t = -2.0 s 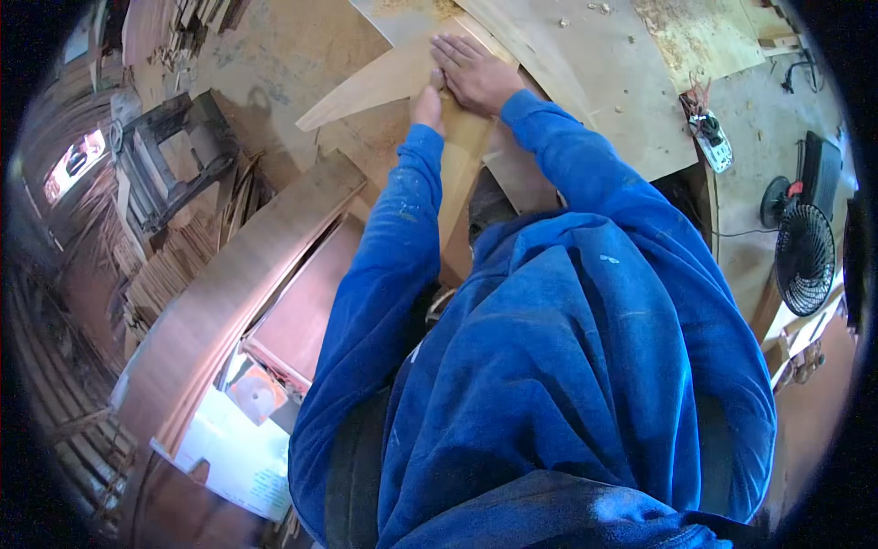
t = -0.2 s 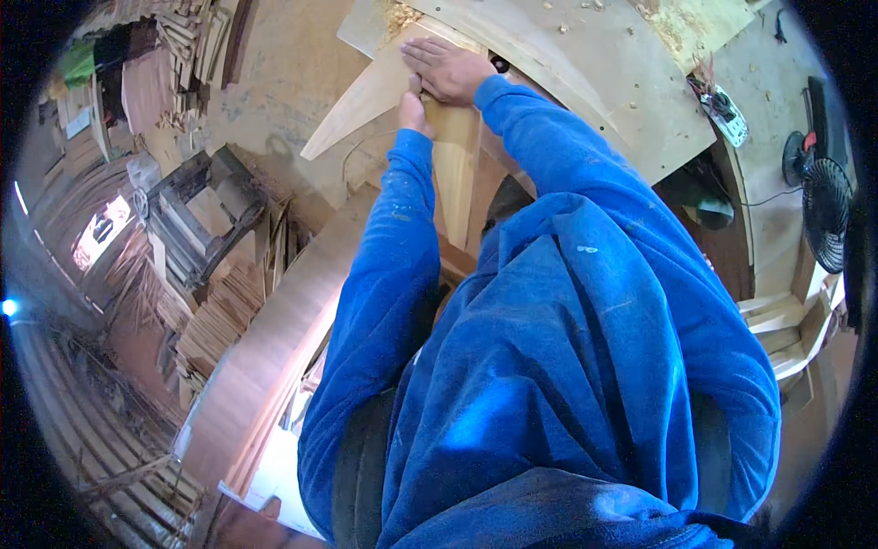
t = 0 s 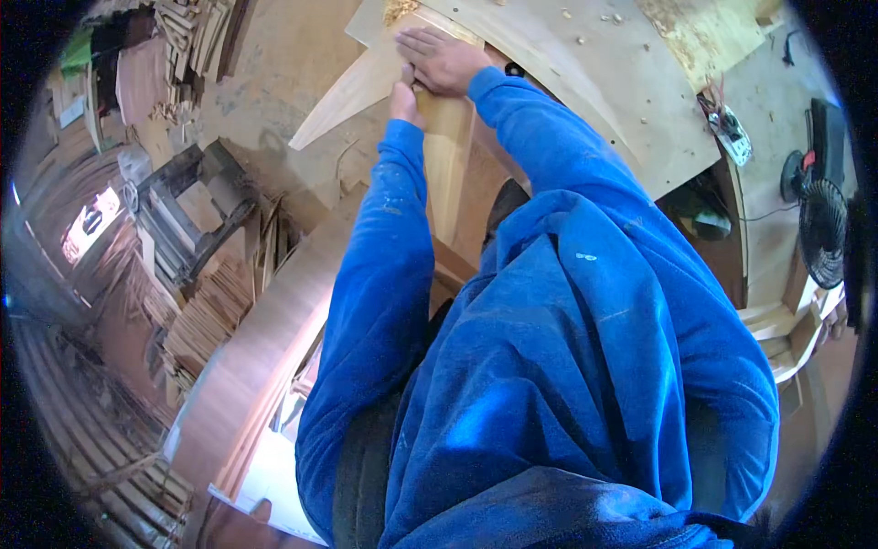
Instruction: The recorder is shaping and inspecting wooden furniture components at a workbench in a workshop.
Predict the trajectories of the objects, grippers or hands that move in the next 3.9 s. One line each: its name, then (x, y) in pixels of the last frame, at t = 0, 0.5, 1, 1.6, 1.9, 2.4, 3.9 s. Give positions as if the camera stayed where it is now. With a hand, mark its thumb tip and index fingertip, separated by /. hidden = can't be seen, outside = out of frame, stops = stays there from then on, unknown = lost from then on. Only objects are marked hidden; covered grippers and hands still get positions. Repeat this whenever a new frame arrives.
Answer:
L-shaped pale wooden component: (412, 66) (369, 30) (368, 99) (356, 246) (386, 258) (350, 213) (783, 351)
left hand: (403, 60)/(426, 56) (356, 20)/(369, 18) (359, 120)/(364, 115) (378, 279)/(407, 277) (380, 249)/(417, 239) (393, 259)/(361, 223) (741, 362)/(748, 338)
right hand: (414, 68)/(397, 41) (358, 23)/(350, 4) (378, 158)/(353, 156) (390, 248)/(341, 232) (393, 300)/(339, 266) (492, 308)/(495, 250) (743, 339)/(744, 348)

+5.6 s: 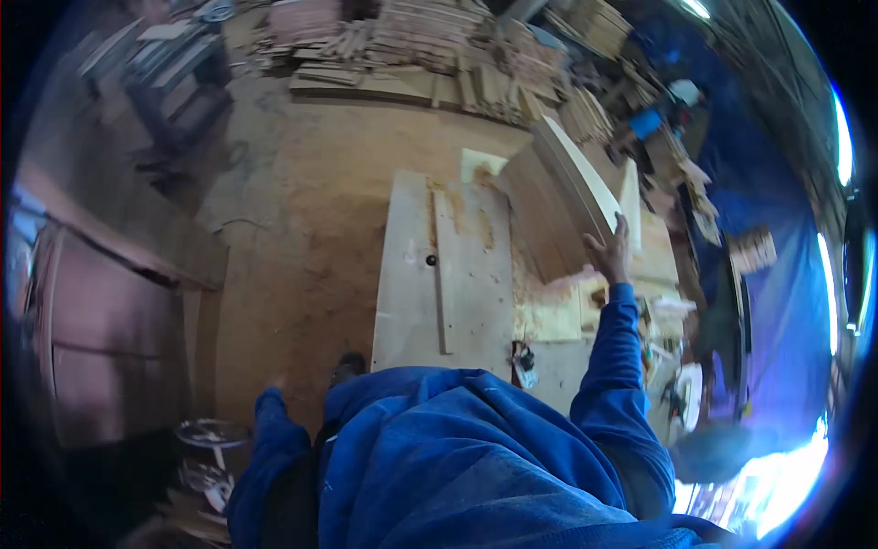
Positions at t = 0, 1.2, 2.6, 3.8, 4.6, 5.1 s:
L-shaped pale wooden component: (593, 189) (494, 245) (385, 298) (370, 265) stops
left hand: (300, 386)/(297, 382) (235, 326)/(235, 324) (348, 367)/(343, 341) (363, 254)/(365, 261) (372, 252)/(370, 260) (372, 248)/(370, 257)
right hand: (583, 235)/(614, 210) (511, 282)/(527, 224) (382, 326)/(393, 296) (382, 293)/(398, 267) stops

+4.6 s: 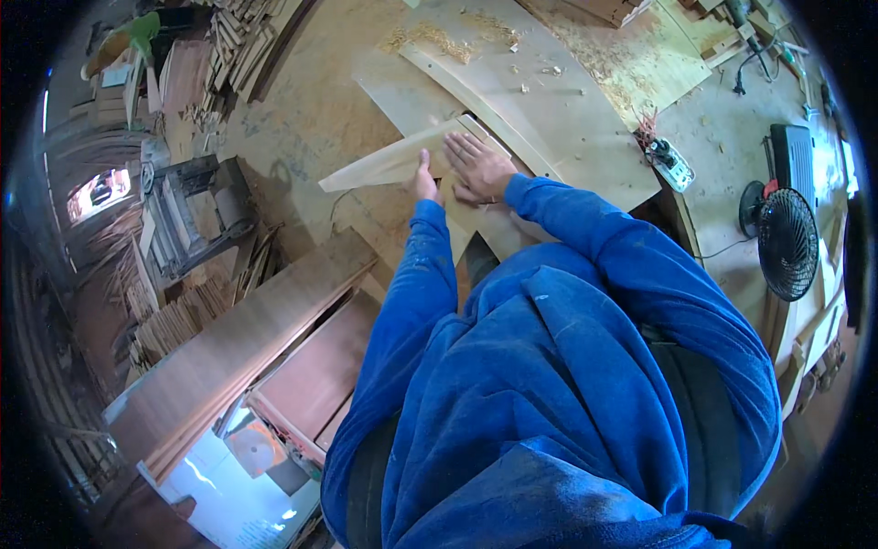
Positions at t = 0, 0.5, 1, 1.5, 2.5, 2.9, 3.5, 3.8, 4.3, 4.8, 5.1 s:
L-shaped pale wooden component: (432, 155) (430, 152) (424, 151) (424, 146) (414, 140) (413, 136) (410, 131) (412, 130) (406, 127) (406, 123) (399, 124)
left hand: (421, 149)/(431, 149) (418, 146)/(428, 146) (411, 146)/(419, 145) (413, 138)/(417, 141) (405, 135)/(409, 138) (402, 134)/(407, 137) (396, 128)/(402, 130) (396, 127)/(401, 131) (392, 124)/(398, 128) (391, 120)/(402, 122) (384, 120)/(394, 120)
right hand: (458, 186)/(450, 148) (454, 182)/(446, 143) (449, 180)/(440, 142) (448, 176)/(439, 138) (437, 169)/(427, 129) (434, 167)/(425, 127) (427, 166)/(421, 123) unknown

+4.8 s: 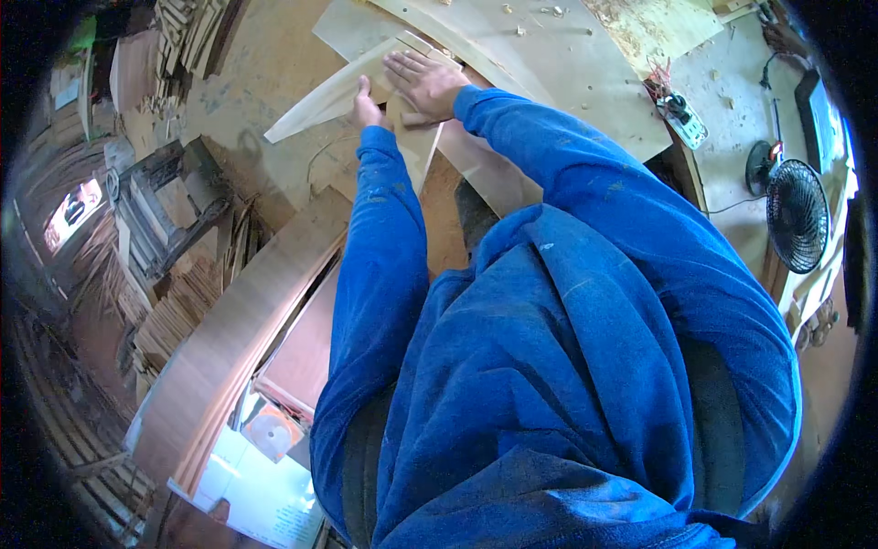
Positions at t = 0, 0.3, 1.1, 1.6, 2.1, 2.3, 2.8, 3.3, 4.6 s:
L-shaped pale wooden component: (377, 78) (369, 80) (375, 67) (375, 94) (381, 131) (398, 137) (454, 137) (463, 120) (435, 100)
left hand: (359, 77)/(372, 77) (352, 77)/(363, 76) (391, 68)/(392, 71) (339, 85)/(359, 75) (339, 120)/(360, 114) (370, 132)/(384, 136) (431, 135)/(424, 130) (457, 121)/(447, 118) (460, 113)/(447, 118)
right hand: (401, 119)/(385, 67) (394, 105)/(378, 68) (388, 92)/(379, 59) (396, 114)/(380, 79) (426, 145)/(438, 127) (444, 160)/(459, 145) (529, 160)/(532, 145) (540, 186)/(524, 160) (492, 127)/(498, 141)

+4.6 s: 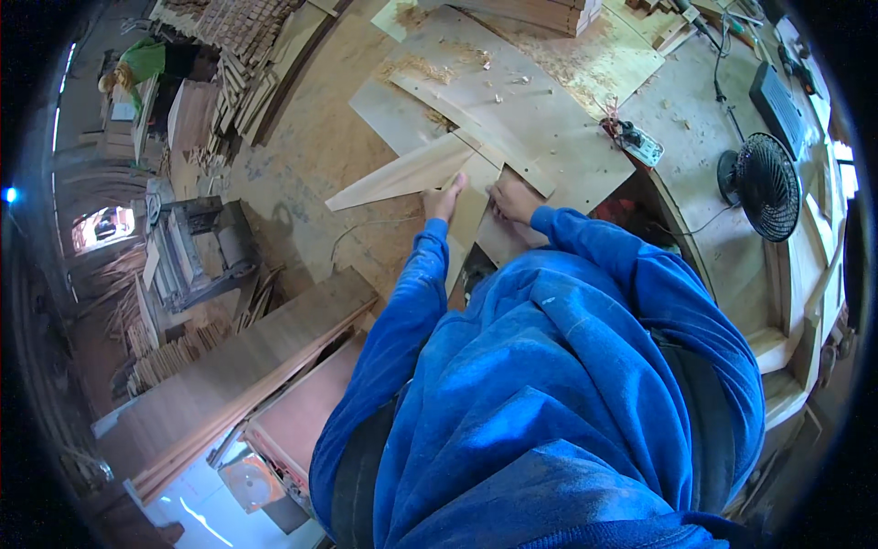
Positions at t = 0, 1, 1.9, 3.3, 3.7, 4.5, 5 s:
L-shaped pale wooden component: (442, 165) (432, 156) (420, 145) (408, 142) (413, 142) (409, 139) (405, 137)
left hand: (461, 174)/(452, 183) (446, 170)/(435, 179) (431, 160)/(425, 168) (423, 151)/(423, 163) (419, 157)/(419, 163) (418, 146)/(423, 158) (415, 145)/(422, 156)
right hand: (487, 187)/(494, 201) (474, 179)/(480, 192) (458, 173)/(464, 177) (450, 173)/(454, 173) (448, 171)/(451, 171) (440, 166)/(449, 169) (440, 166)/(445, 168)

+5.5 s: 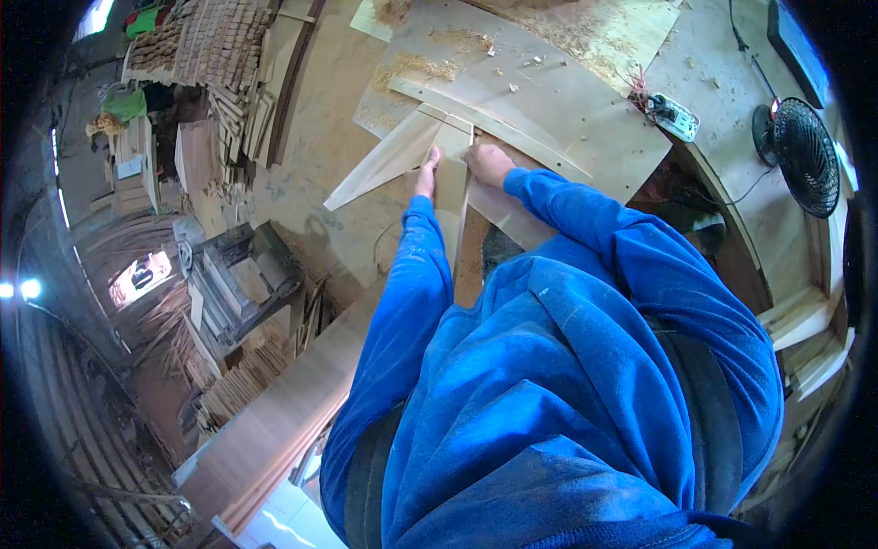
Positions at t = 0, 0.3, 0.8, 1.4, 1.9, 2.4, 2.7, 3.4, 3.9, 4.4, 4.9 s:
L-shaped pale wooden component: (423, 139) (418, 139) (435, 152) (448, 252) (453, 280) (447, 248) (463, 221) (464, 177) (460, 171) (457, 170) (440, 167)
left hand: (435, 144)/(443, 151) (431, 146)/(436, 153) (453, 161)/(459, 170) (448, 270)/(469, 272) (440, 290)/(468, 302) (436, 264)/(456, 282) (456, 236)/(471, 233) (503, 204)/(490, 196) (500, 200)/(492, 193) (497, 194)/(491, 190) (487, 187)/(481, 185)
right hand: (463, 162)/(470, 162) (466, 165)/(467, 162) (491, 176)/(493, 172) (543, 194)/(543, 180) (487, 231)/(462, 199) (496, 212)/(470, 175) (518, 182)/(515, 154) (478, 188)/(472, 159) unknown

